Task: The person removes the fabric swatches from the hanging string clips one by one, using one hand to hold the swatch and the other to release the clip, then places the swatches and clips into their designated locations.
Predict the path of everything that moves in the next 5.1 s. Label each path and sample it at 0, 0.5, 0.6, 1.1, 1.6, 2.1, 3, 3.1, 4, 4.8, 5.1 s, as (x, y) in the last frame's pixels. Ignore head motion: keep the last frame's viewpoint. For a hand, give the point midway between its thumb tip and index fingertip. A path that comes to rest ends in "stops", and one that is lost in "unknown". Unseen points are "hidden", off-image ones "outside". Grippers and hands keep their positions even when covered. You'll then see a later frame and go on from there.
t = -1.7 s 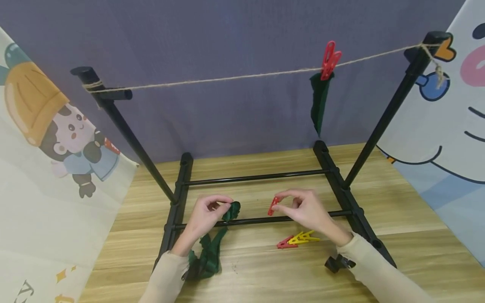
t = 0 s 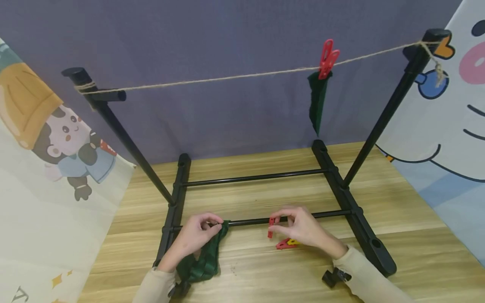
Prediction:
dark green fabric swatch: (221, 230) (220, 233) (220, 233) (220, 236) (221, 239) (221, 239) (219, 244) stops
red clothespin: (271, 227) (268, 235) (267, 236) (273, 243) stops
left hand: (223, 228) (222, 234) (221, 234) (222, 234) (221, 234) (221, 232) (226, 224) (226, 223) (237, 211) (247, 196) (253, 191)
right hand: (271, 227) (272, 237) (272, 238) (279, 245) (281, 247) (282, 244) (285, 224) (286, 220) (289, 199) (293, 181) (295, 176)

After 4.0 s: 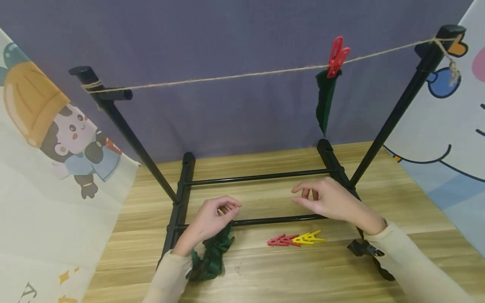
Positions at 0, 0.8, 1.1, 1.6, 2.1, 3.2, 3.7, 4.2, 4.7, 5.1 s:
left hand: (242, 211) (252, 196) (258, 191) (265, 183) (272, 177) (282, 160) (289, 152) (295, 145) (306, 129) (318, 114)
right hand: (295, 199) (299, 181) (301, 176) (302, 168) (305, 160) (309, 134) (323, 107) (335, 85) (358, 55) (349, 51)

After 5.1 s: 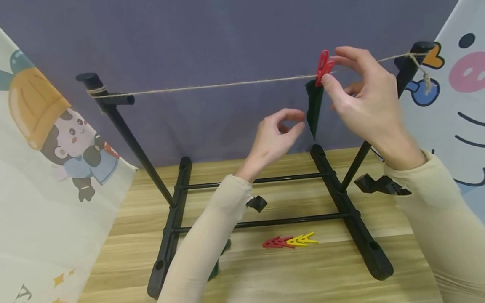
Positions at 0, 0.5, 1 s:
left hand: (308, 119) (317, 104) (318, 102)

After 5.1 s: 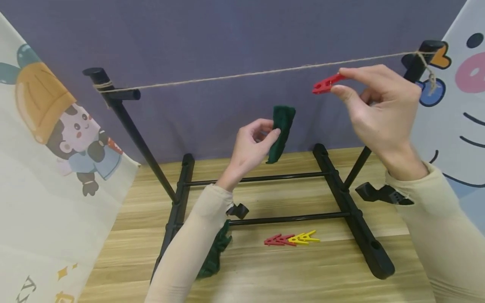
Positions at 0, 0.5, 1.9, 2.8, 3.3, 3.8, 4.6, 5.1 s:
dark green fabric swatch: (282, 133) (280, 141) (274, 154) (271, 162) (267, 165) (264, 168) (261, 173) (258, 179)
red clothespin: (327, 84) (319, 100) (307, 134) (300, 146) (295, 154) (290, 162) (285, 174) (284, 179)
left hand: (282, 129) (278, 137) (273, 149) (270, 155) (266, 159) (263, 162) (260, 167) (258, 173)
right hand: (342, 76) (331, 95) (317, 133) (309, 149) (305, 156) (300, 161) (294, 170) (291, 176)

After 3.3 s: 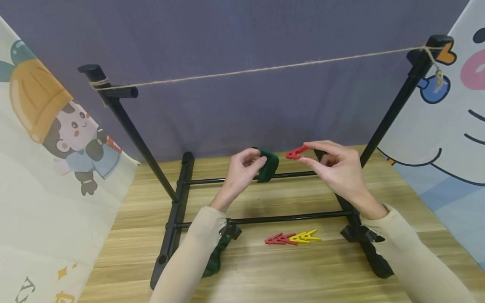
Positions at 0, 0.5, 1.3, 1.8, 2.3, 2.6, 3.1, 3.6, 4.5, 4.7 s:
dark green fabric swatch: (268, 164) (265, 167) (262, 173) (259, 178) (257, 184) (256, 189) (254, 195) (252, 198) (243, 206) (241, 210)
red clothespin: (296, 152) (292, 161) (286, 173) (285, 178) (283, 183) (282, 186) (281, 190) (280, 193) (274, 201) (274, 204)
left hand: (267, 158) (264, 161) (261, 166) (259, 172) (257, 178) (256, 182) (254, 187) (252, 191) (244, 201) (240, 209)
right hand: (307, 155) (302, 160) (296, 169) (293, 175) (290, 180) (289, 184) (287, 187) (286, 190) (279, 203) (278, 205)

